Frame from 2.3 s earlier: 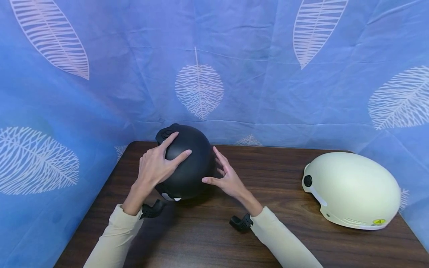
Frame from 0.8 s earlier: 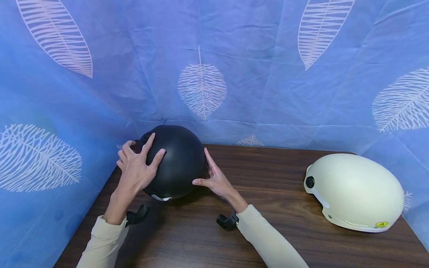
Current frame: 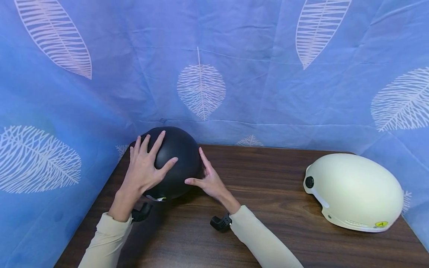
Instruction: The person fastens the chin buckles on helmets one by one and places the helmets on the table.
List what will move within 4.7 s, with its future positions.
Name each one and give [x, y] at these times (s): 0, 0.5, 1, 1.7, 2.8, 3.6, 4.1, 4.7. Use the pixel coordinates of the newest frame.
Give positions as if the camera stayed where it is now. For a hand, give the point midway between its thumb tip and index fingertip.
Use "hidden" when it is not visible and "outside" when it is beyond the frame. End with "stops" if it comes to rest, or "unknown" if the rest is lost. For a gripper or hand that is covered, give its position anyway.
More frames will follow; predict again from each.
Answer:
black helmet: [168, 163] [166, 164] [163, 165] [158, 170] stops
left hand: [174, 146] [170, 145] [156, 147] [146, 152] unknown
right hand: [198, 163] [194, 162] [185, 159] [170, 162] [166, 160] unknown

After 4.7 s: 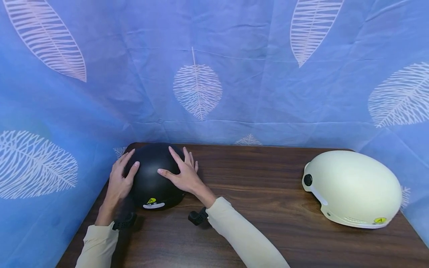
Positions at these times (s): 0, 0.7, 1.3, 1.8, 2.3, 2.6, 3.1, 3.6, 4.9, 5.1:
cream helmet with chin strap: [353, 189] [353, 189] [353, 189] [353, 189] [353, 189] [353, 189] [352, 189] [351, 188] [348, 180] [347, 178]
left hand: [142, 156] [166, 150] [205, 146] [248, 149] [298, 159] [328, 169] [348, 176] [354, 179] [332, 167] [328, 165]
right hand: [171, 158] [216, 148] [267, 141] [318, 144] [367, 155] [376, 163] [385, 168] [385, 168] [377, 158] [375, 157]

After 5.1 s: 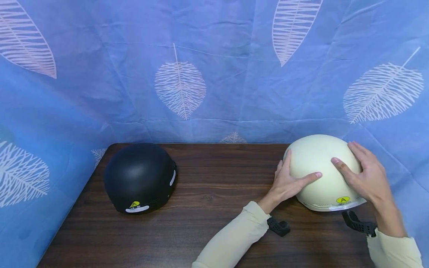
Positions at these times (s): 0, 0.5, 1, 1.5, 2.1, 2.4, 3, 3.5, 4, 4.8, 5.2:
cream helmet with chin strap: [325, 172] [319, 170] [313, 169] [307, 169] [304, 168] [301, 167] [297, 167] [293, 167] [288, 166] [280, 166] [273, 166]
left hand: [308, 160] [299, 159] [290, 157] [282, 155] unknown
right hand: [349, 151] [335, 150] [330, 146] [324, 147] [320, 146] [322, 146] [314, 147] [307, 149] [297, 154] [283, 155] [275, 152]

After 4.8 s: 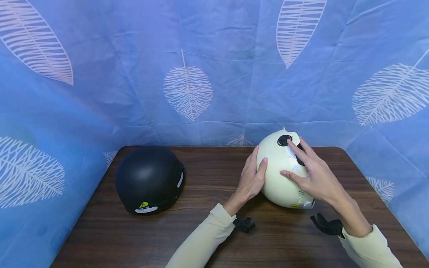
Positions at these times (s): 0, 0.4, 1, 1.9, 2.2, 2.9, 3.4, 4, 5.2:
cream helmet with chin strap: [287, 168] [279, 168] [271, 168] [266, 164] [266, 164] [258, 164] [255, 165] stops
left hand: [267, 151] [261, 146] [257, 140] [244, 140] [239, 141] [228, 145] [226, 148] [221, 146] [263, 157]
right hand: [289, 157] [281, 154] [267, 155] [279, 156] [303, 150] [300, 158] [294, 157] stops

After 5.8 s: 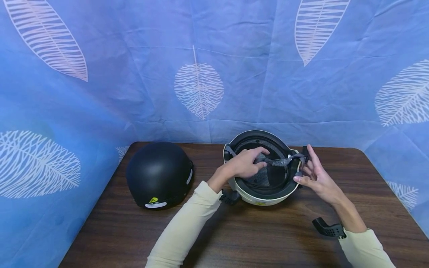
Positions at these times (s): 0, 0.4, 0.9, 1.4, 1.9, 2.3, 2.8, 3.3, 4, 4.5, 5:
left hand: [273, 158] [268, 154] [263, 154] [272, 157] [271, 161] [268, 154] [264, 150] [267, 153] [265, 153] [263, 153] [262, 149]
right hand: [308, 160] [308, 160] [307, 160] [306, 161] [306, 161] [306, 162] [307, 163] [306, 163] [308, 164] [314, 166] [320, 162]

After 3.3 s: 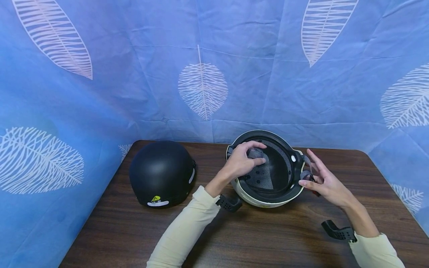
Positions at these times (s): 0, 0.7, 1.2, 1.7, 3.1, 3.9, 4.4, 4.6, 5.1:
left hand: [271, 154] [269, 153] [267, 153] [266, 150] [261, 142] [266, 148] [265, 147] [267, 148] [271, 149]
right hand: [309, 164] [312, 166] [318, 168] [324, 163] [317, 148] [287, 151] stops

